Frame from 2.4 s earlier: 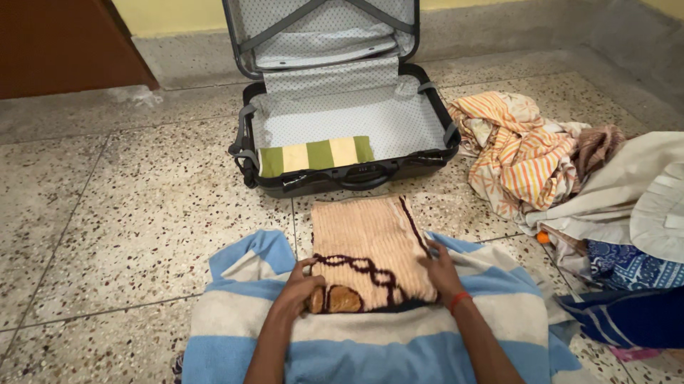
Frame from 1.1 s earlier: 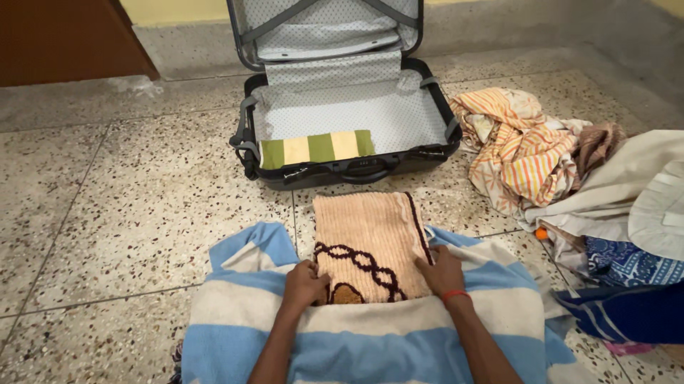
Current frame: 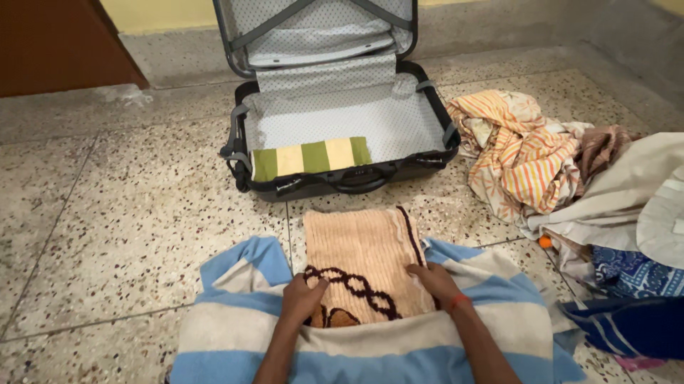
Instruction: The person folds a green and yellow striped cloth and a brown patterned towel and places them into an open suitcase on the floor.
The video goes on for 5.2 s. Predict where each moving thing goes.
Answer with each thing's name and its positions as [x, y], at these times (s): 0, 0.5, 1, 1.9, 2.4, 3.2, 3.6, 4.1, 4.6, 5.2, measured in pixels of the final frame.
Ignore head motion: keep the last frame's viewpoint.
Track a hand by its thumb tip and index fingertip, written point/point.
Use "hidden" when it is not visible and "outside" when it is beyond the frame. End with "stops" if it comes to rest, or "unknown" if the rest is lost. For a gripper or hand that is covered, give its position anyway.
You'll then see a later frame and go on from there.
peach towel with brown pattern: [366, 267] [360, 291] [365, 258] [365, 252] [365, 249] [366, 253] [365, 252] [365, 253] [360, 248] [358, 256]
left hand: [324, 281]/[310, 277] [310, 259]/[304, 260] [314, 228]/[303, 215] [322, 229]/[318, 218] [330, 227]/[312, 205] [328, 229]/[313, 213] [339, 235]/[320, 208] [340, 236]/[323, 214] [347, 237]/[339, 214] [319, 243]/[292, 227]
right hand: [409, 266]/[409, 269] [393, 243]/[409, 230] [401, 213]/[416, 198] [391, 205]/[393, 192] [410, 205]/[410, 195] [402, 206]/[406, 197] [408, 202]/[411, 202] [407, 208]/[412, 203] [355, 230]/[355, 207] [380, 230]/[389, 206]

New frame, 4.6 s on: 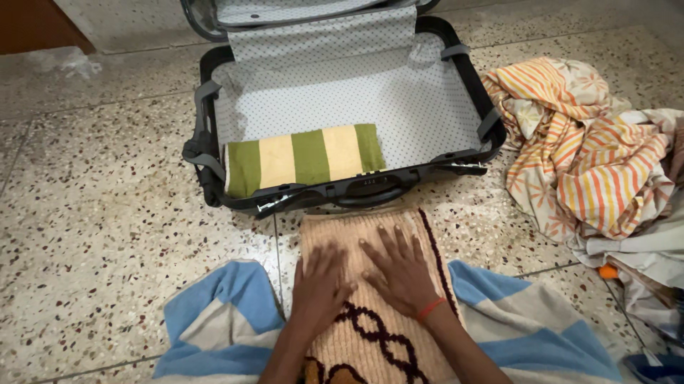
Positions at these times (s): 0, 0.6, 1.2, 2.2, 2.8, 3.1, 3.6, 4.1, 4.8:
peach towel with brown pattern: [370, 299] [367, 307] [374, 310] [371, 268] [373, 331] [375, 345] [380, 355] [380, 367] [382, 368]
left hand: [352, 282]/[341, 247] [314, 285]/[278, 261] [318, 305]/[315, 290] [316, 342]/[271, 280] [305, 351]/[285, 309] [301, 356]/[285, 313] [312, 352]/[304, 318] [312, 352]/[289, 323] [310, 340]/[302, 325]
right hand: [364, 274]/[363, 239] [398, 273]/[411, 238] [427, 299]/[451, 283] [448, 306]/[467, 265] [441, 340]/[462, 289] [453, 337]/[458, 292] [439, 348]/[457, 294] [445, 333]/[448, 312] [467, 323]/[465, 305]

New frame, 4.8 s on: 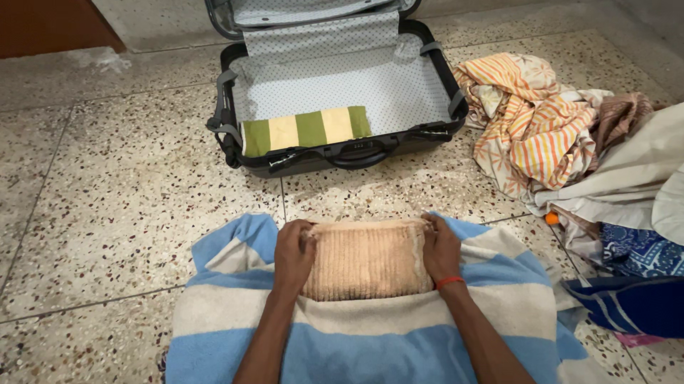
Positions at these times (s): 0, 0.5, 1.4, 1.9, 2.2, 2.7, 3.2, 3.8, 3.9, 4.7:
left hand: [314, 239]/[308, 228] [314, 237]/[309, 229] [312, 238]/[315, 229] [328, 268]/[339, 257] [332, 270]/[341, 264] [313, 236]/[304, 229] [308, 234]/[300, 224] [355, 260]/[346, 230] [356, 258]/[345, 228] [314, 236]/[297, 235]
right hand: [428, 228]/[427, 217] [390, 245]/[402, 218] [393, 247]/[396, 225] [395, 248]/[393, 229] [399, 254]/[386, 244] [399, 234]/[403, 223] [410, 226]/[419, 212] [364, 264]/[361, 237] [370, 259]/[370, 231] [401, 237]/[428, 229]

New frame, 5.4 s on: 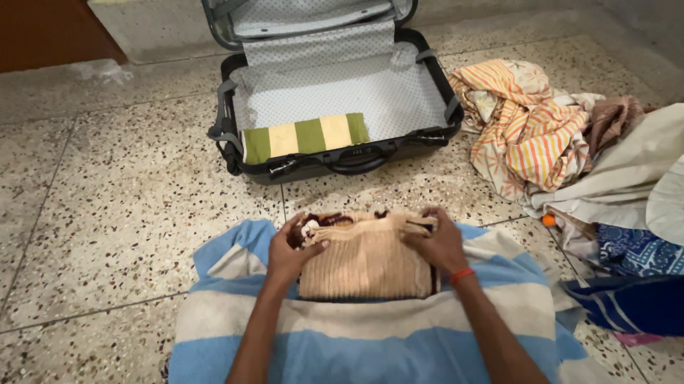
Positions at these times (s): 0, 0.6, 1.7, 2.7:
peach towel with brown pattern: [367, 257] [361, 243] [357, 244] [363, 254]
left hand: [326, 242]/[305, 214] [311, 279]/[322, 261] [323, 238]/[296, 223] [326, 250]/[306, 246]
right hand: [402, 235]/[417, 217] [423, 258]/[411, 251] [396, 229]/[411, 207] [399, 238]/[415, 232]

